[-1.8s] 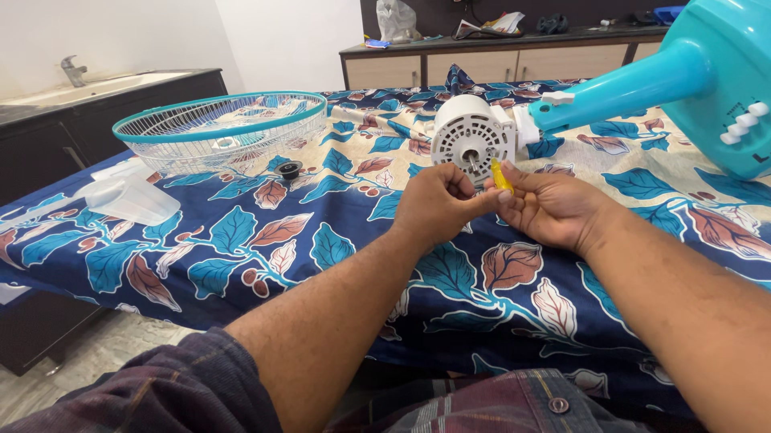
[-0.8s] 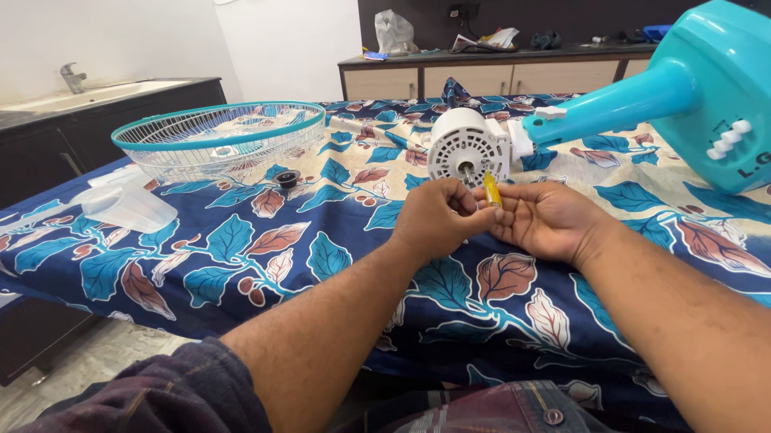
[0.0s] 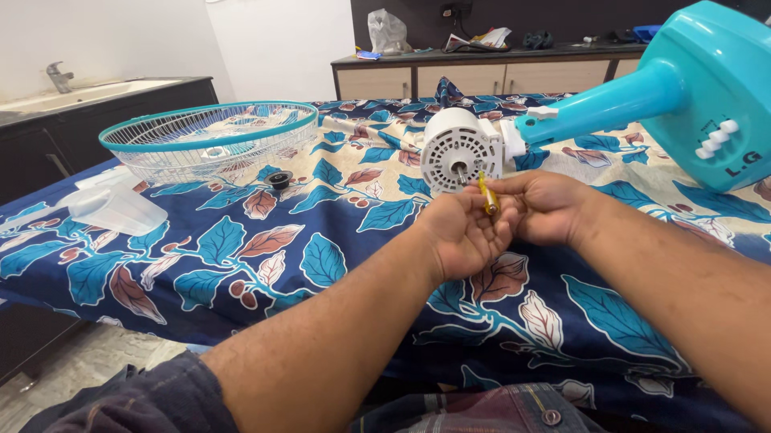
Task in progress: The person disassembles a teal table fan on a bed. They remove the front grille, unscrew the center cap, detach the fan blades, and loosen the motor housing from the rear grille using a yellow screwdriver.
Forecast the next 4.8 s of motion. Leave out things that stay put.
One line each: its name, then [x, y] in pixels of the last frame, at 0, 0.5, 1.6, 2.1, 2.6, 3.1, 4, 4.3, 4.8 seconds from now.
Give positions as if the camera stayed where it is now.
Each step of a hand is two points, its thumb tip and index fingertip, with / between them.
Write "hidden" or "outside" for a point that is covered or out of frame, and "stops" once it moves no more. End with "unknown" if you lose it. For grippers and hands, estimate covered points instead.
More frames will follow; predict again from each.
left hand: [482, 191]/[507, 195] [471, 189]/[494, 194] [476, 189]/[488, 188] [486, 185]/[505, 191] [488, 197]/[502, 204] [492, 196]/[498, 213] [487, 194]/[502, 200] stops

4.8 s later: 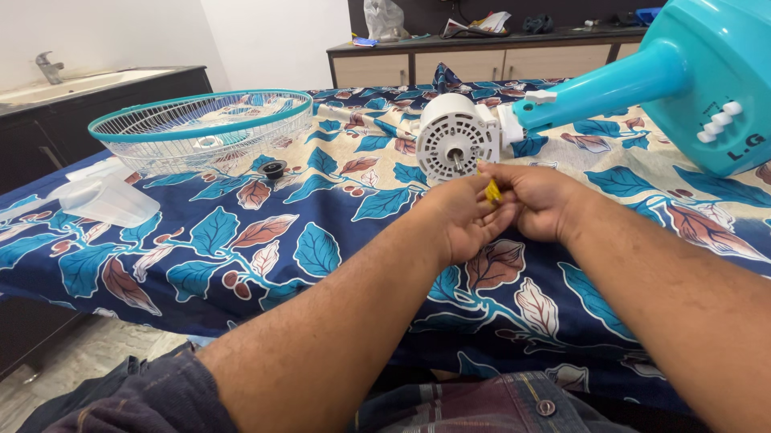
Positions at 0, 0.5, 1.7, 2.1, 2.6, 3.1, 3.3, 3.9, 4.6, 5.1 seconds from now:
yellow screwdriver: [492, 189] [490, 190] [486, 195] [484, 192] [482, 188] [482, 186] [477, 181] [478, 181] [477, 183] [396, 150]
left hand: [485, 178]/[502, 190] [479, 180]/[497, 189] [490, 179]/[503, 187] [483, 171]/[498, 184] [474, 184]/[493, 188] [477, 182]/[494, 191] [490, 185]/[499, 189] [486, 186]/[499, 191] [471, 188]/[494, 186] [375, 154]/[393, 171]
right hand: [483, 163]/[472, 184] [484, 166]/[472, 184] [480, 163]/[471, 181] [486, 168]/[471, 182] [485, 169]/[471, 181] [483, 168]/[473, 180] [477, 168]/[470, 183] [478, 163]/[471, 185] [480, 157]/[472, 179] [484, 150]/[482, 160]

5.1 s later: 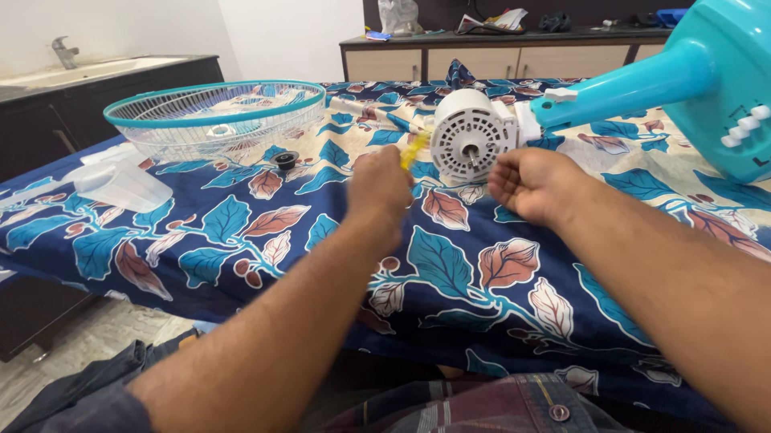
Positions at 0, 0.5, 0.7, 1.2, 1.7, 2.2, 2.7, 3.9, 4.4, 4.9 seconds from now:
yellow screwdriver: [414, 149] [378, 176] [383, 181] [388, 183] [390, 183] [389, 184] [384, 181] [376, 191] stops
left hand: [393, 152]/[410, 170] [373, 179]/[362, 173] [380, 188]/[372, 181] [386, 194]/[377, 190] [388, 193]/[378, 189] [387, 194]/[377, 190] [382, 187]/[367, 179] [307, 168]/[304, 165] [261, 196]/[255, 188] [253, 192]/[245, 185]
right hand: [503, 152]/[500, 162] [489, 143]/[491, 148] [486, 145]/[486, 150] [486, 146]/[489, 151] [491, 149]/[494, 155] [489, 150]/[491, 153] [491, 150]/[492, 157] [410, 226]/[412, 219] [410, 229]/[413, 224] [411, 229]/[416, 225]

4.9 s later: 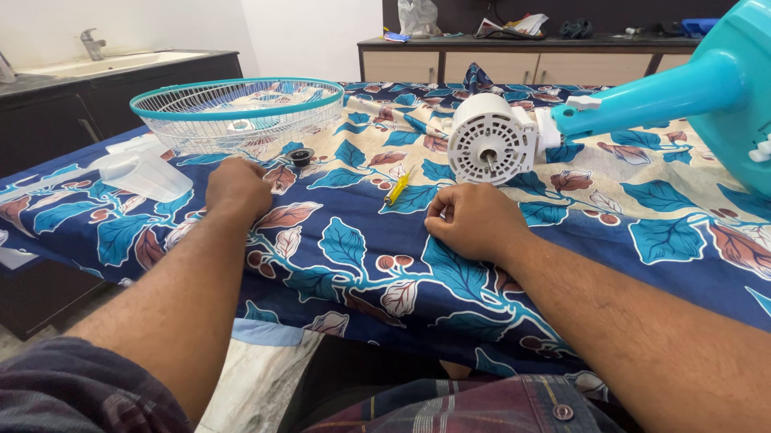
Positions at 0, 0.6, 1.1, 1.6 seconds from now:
yellow screwdriver: [399, 186] [404, 184] [459, 188] [496, 195]
left hand: [273, 182]/[265, 174] [400, 196]/[378, 194] [446, 196]/[430, 209] [490, 196]/[482, 207]
right hand: [432, 225]/[437, 221] [432, 222]/[439, 219] [521, 153]/[531, 157] [499, 186]/[488, 192]

